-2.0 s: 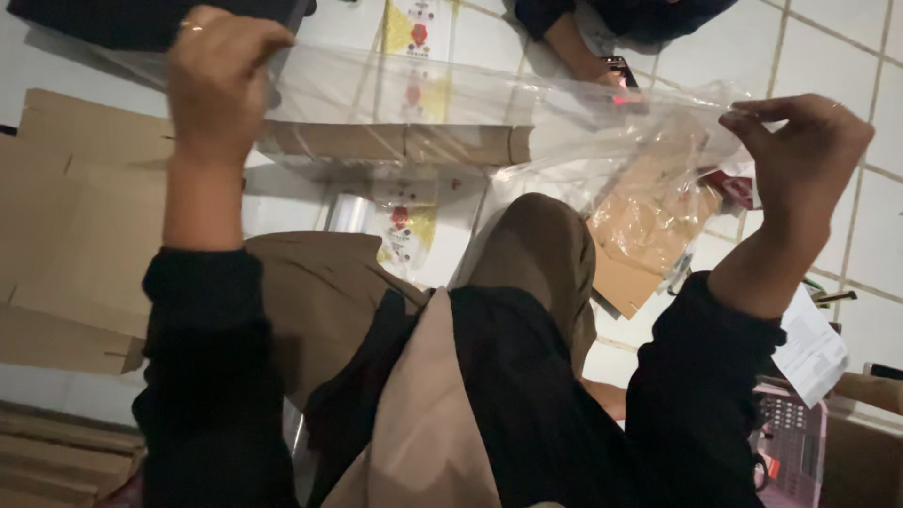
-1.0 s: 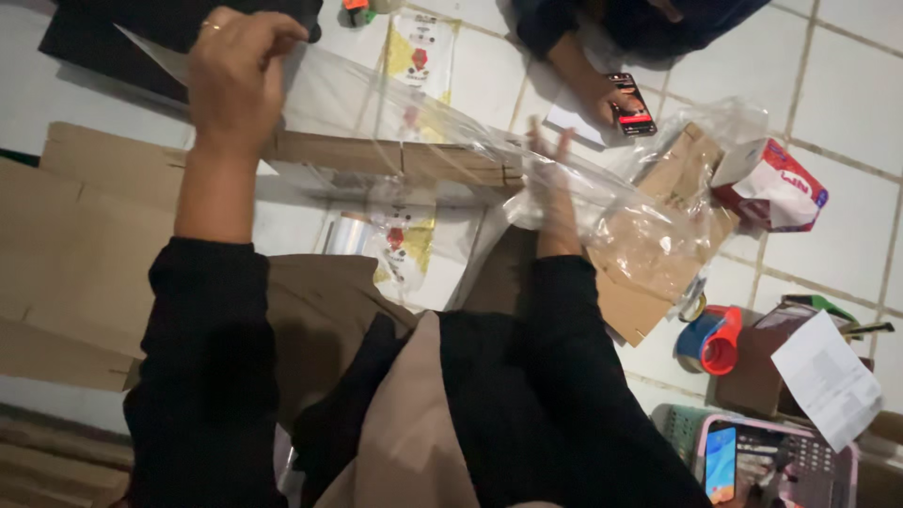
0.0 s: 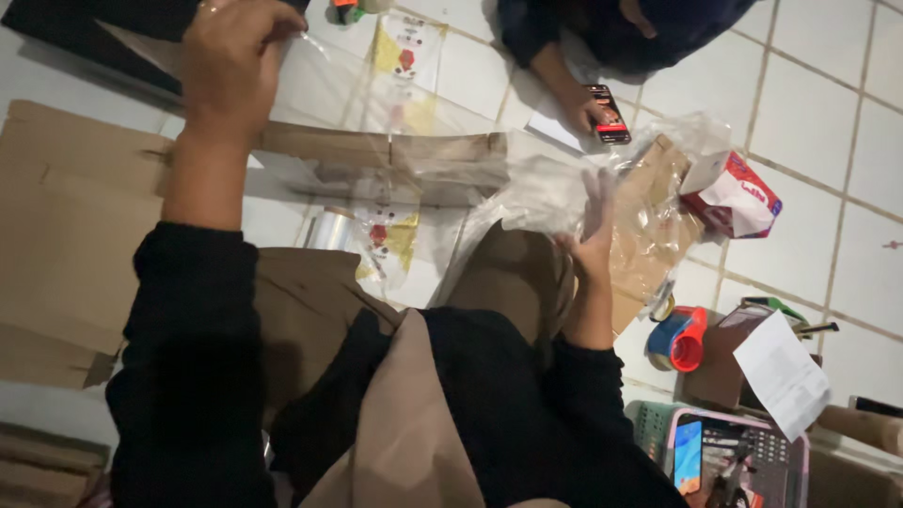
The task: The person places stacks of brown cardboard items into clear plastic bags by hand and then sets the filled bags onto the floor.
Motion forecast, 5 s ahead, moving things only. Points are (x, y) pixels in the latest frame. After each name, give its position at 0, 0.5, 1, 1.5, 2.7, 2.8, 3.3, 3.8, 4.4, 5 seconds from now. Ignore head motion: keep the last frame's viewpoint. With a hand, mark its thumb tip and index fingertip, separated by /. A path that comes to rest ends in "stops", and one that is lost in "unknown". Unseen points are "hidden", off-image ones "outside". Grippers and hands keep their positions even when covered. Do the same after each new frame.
clear plastic bag: (423, 141) (426, 139) (418, 141) (468, 123) (428, 137) (423, 134) (389, 114) (414, 110) (449, 73) (439, 165)
stack of flat brown cardboard: (381, 152) (375, 160) (379, 165) (402, 154) (387, 160) (385, 158) (380, 160) (386, 158) (411, 117) (410, 148)
left hand: (276, 38)/(292, 31) (278, 43)/(291, 45) (303, 42)/(307, 42) (292, 45)/(301, 48) (280, 33)/(295, 35) (279, 27)/(293, 31) (232, 130)/(76, 68) (251, 86)/(258, 95) (262, 36)/(274, 63) (293, 140)/(294, 152)
right hand: (558, 235)/(607, 171) (653, 183)/(647, 183) (462, 232)/(493, 205) (546, 167)/(608, 136) (518, 196)/(538, 158) (521, 183)/(539, 162) (565, 167)/(558, 169) (573, 172)/(587, 164) (631, 134)/(641, 120) (572, 208)/(578, 198)

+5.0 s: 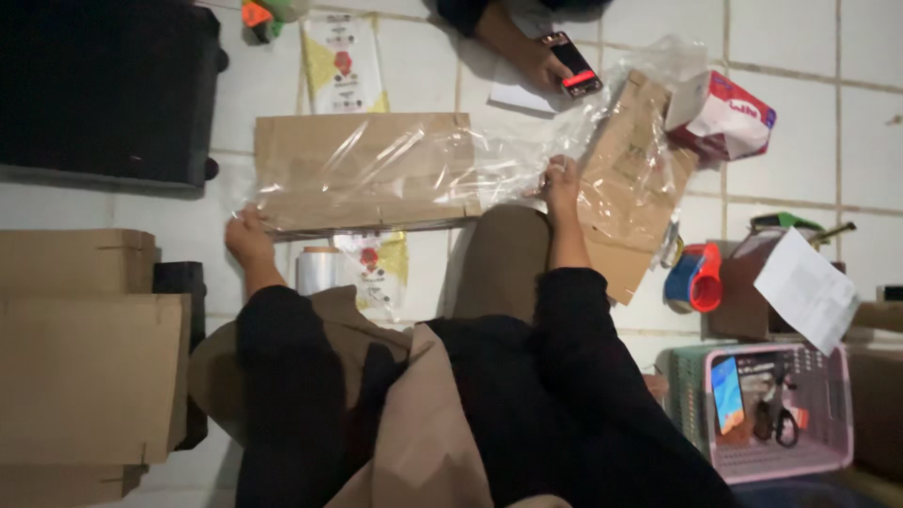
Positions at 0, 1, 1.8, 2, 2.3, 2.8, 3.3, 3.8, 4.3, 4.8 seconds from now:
clear plastic bag: (402, 176) (424, 169) (421, 178) (422, 176) (415, 178) stops
left hand: (250, 206)/(256, 216) (295, 194)/(290, 197) (294, 196)/(290, 202) (295, 193)/(290, 200) (292, 196)/(287, 205) (293, 195)/(285, 204) (293, 197)/(283, 202) (285, 201)/(276, 205) stops
right hand: (550, 170)/(553, 158) (622, 174)/(654, 171) (521, 202)/(519, 194) (521, 201)/(519, 194) (521, 201)/(519, 194) (518, 201)/(516, 194) stops

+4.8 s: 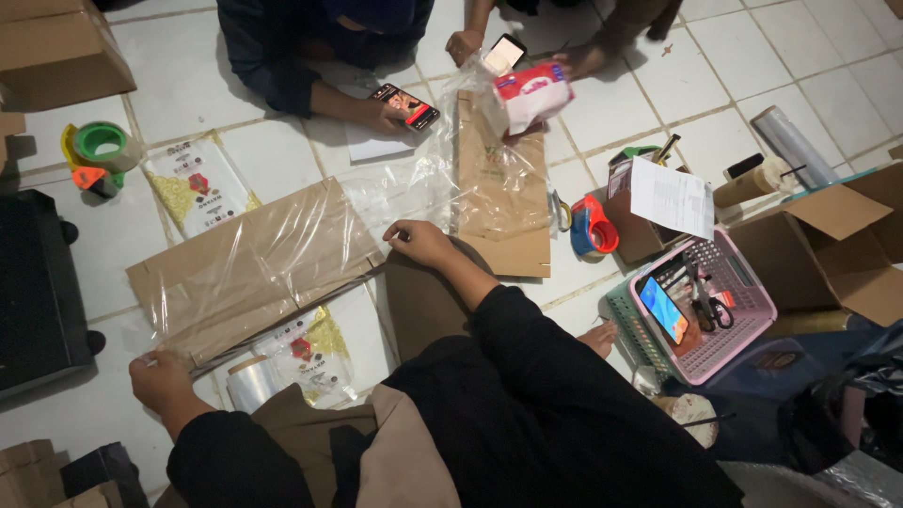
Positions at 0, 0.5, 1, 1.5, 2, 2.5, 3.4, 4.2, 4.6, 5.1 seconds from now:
clear plastic bag: (286, 261) (285, 263) (282, 265) (267, 268) (257, 264) (251, 284) (285, 294) (291, 292) stops
left hand: (158, 345)/(152, 354) (155, 345)/(149, 353) (145, 359)/(138, 367) (120, 369)/(138, 377) (104, 365)/(111, 370) (118, 389)/(120, 393) (177, 417)/(173, 408) (169, 438)/(177, 427) (160, 450)/(162, 423) (139, 446)/(153, 421)
right hand: (393, 244)/(388, 237) (392, 244)/(387, 237) (317, 233)/(304, 196) (316, 192)/(329, 191) (314, 192)/(329, 188) (373, 240)/(357, 226) (406, 292)/(387, 282) (449, 273)/(427, 253) (475, 253)/(468, 237) (466, 256)/(464, 232)

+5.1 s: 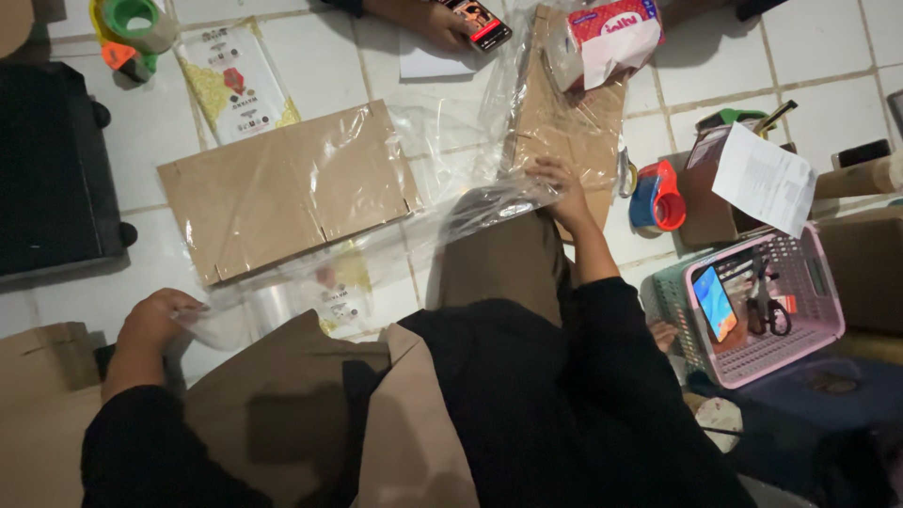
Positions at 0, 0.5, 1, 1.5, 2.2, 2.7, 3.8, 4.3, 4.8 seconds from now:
clear plastic bag: (341, 198) (344, 201) (339, 200) (339, 201) (343, 193) (344, 184) (352, 170) stops
left hand: (190, 322)/(202, 302) (183, 313)/(192, 309) (190, 312)/(185, 293) (175, 288)/(182, 292) (172, 274)/(189, 286) (189, 249)/(131, 246) (263, 212)/(211, 201) (257, 197)/(211, 188) (258, 200)/(209, 193)
right hand: (525, 196)/(529, 169) (526, 179)/(527, 178) (532, 182)/(524, 174) (528, 185)/(523, 179) (525, 159)/(528, 172) (512, 158)/(532, 157) (528, 152)/(530, 152) (541, 120)/(532, 121) (521, 152)/(522, 145)

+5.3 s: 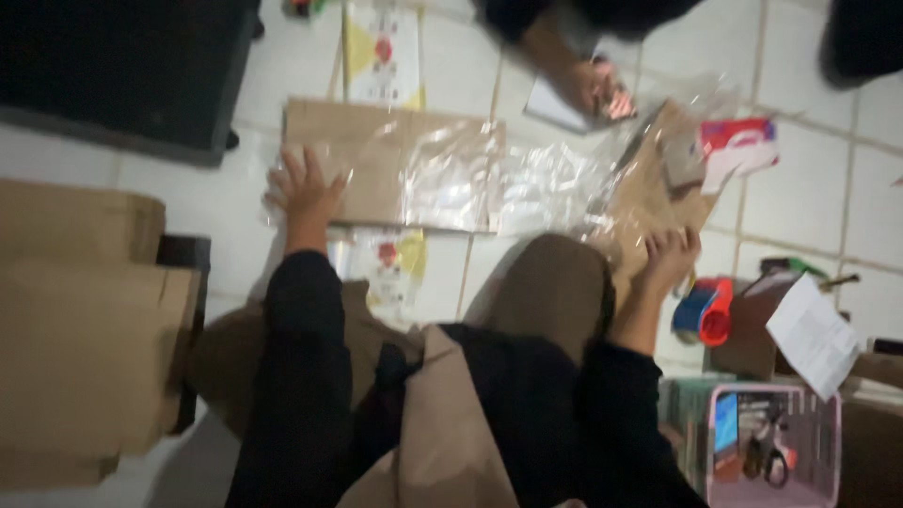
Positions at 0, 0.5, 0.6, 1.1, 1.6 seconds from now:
left hand: (348, 178)/(306, 149) (344, 178)/(314, 143) (342, 176)/(313, 140) (324, 149)/(295, 115) (290, 126)/(286, 132)
right hand: (675, 228)/(697, 220) (443, 197)/(463, 156) (448, 196)/(469, 158) (487, 166)/(509, 139) (530, 143)/(543, 160)

